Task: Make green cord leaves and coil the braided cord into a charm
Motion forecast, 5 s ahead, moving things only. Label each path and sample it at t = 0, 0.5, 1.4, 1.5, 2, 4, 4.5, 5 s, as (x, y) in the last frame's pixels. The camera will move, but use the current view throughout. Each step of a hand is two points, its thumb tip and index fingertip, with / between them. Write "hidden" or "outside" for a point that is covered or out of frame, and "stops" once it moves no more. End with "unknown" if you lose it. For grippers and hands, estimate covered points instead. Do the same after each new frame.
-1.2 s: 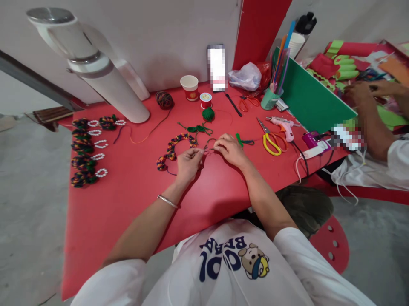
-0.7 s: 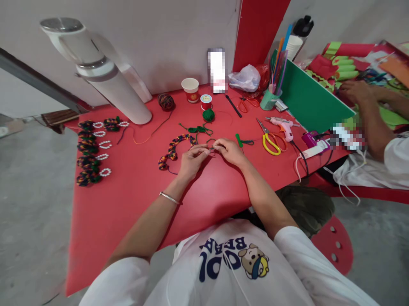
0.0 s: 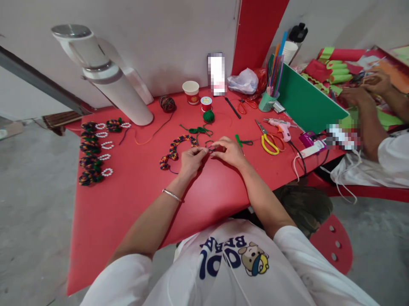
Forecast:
right hand: (211, 151)/(212, 149) (255, 146)/(253, 149) (209, 152)/(204, 141) (210, 154)/(204, 142) (208, 152)/(207, 153) stops

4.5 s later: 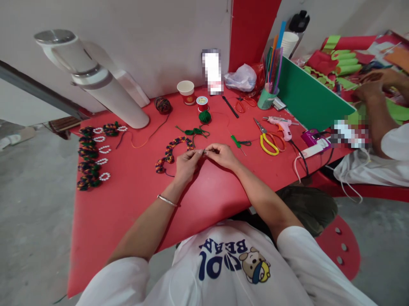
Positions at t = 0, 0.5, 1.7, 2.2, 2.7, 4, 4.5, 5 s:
right hand: (205, 152)/(204, 154) (205, 153)/(204, 155) (203, 157)/(202, 158) (204, 155)/(203, 157) (206, 156)/(200, 156) (205, 154)/(205, 157) (209, 154)/(207, 155) (200, 163)/(196, 155)

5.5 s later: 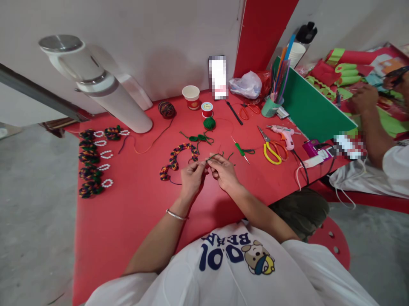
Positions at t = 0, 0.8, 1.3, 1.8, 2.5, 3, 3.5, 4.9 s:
right hand: (208, 161)/(210, 157) (208, 162)/(210, 157) (207, 160)/(212, 155) (207, 161)/(212, 156) (206, 159)/(208, 158) (205, 158)/(210, 162) (205, 157)/(212, 165) (204, 156)/(216, 162)

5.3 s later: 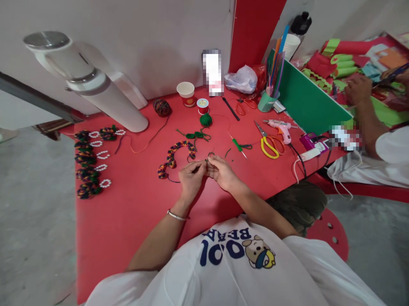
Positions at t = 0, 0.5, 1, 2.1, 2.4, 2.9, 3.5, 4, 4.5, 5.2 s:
thin dark yarn strand: (210, 156) (209, 156) (210, 155) (210, 155) (210, 155) (208, 157) (204, 158) (203, 164) (205, 174) (204, 170)
left hand: (204, 163)/(207, 163) (204, 163)/(208, 162) (204, 163)/(208, 162) (204, 164)/(208, 162) (204, 164)/(207, 162) (202, 164)/(205, 164) (199, 158)/(197, 161) (196, 156)/(192, 160) (198, 159)/(194, 162) (204, 162)/(199, 164)
right hand: (207, 156)/(212, 161) (207, 154)/(217, 155) (204, 153)/(216, 153) (205, 158)/(215, 157) (205, 156)/(217, 155) (219, 149)/(218, 154) (207, 157)/(203, 159) (207, 160)/(212, 162) (218, 160)/(209, 154) (201, 170)/(203, 168)

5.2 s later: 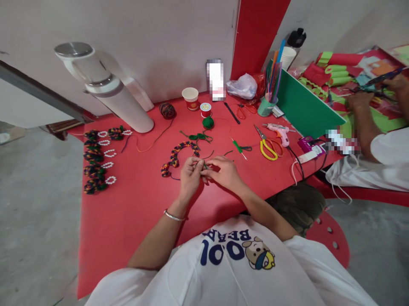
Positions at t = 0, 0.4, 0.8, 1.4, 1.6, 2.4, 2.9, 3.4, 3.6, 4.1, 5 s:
thin dark yarn strand: (206, 168) (208, 160) (212, 163) (214, 161) (215, 162) (214, 162) (216, 164) (217, 164) (217, 165) (211, 168) (215, 160)
left hand: (206, 160)/(201, 163) (205, 160)/(200, 164) (208, 162)/(204, 166) (210, 163)/(205, 169) (211, 166)/(206, 170) (212, 171)/(209, 172) (212, 171)/(209, 171) (212, 173)/(209, 170) (213, 173)/(208, 170) (214, 172)/(210, 170) (215, 170)/(212, 172)
right hand: (203, 169)/(204, 167) (212, 158)/(212, 162) (220, 147)/(220, 163) (217, 151)/(221, 140) (219, 149)/(224, 152) (219, 154)/(221, 148) (219, 153)/(224, 155) (227, 146)/(229, 153) (229, 142)/(230, 151) (211, 166)/(210, 167) (223, 148)/(223, 153)

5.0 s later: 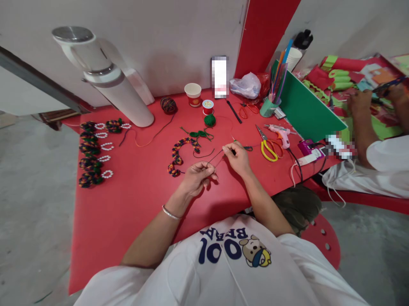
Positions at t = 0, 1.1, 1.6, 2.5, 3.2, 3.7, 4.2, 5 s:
multicolored braided cord: (177, 148) (177, 148) (177, 148) (177, 148) (181, 151) (183, 156) (181, 164) (196, 146)
thin dark yarn strand: (216, 158) (206, 159) (200, 158) (190, 169) (199, 163) (204, 159) (201, 156) (232, 164)
metal needle: hidden (212, 147) (205, 142) (208, 139) (208, 141) (214, 135) (223, 125) hidden
left hand: (216, 169)/(212, 170) (203, 156)/(203, 159) (195, 152)/(192, 158) (155, 154)/(157, 162) (176, 161)/(172, 157) (174, 162)/(167, 156) (175, 155)/(168, 154) (201, 125)/(195, 119)
right hand: (224, 146)/(224, 152) (208, 148)/(209, 153) (204, 149)/(203, 149) (205, 146)/(204, 147) (207, 146)/(206, 148) (214, 144)/(213, 142) (220, 133)/(220, 134) (196, 131)/(190, 121)

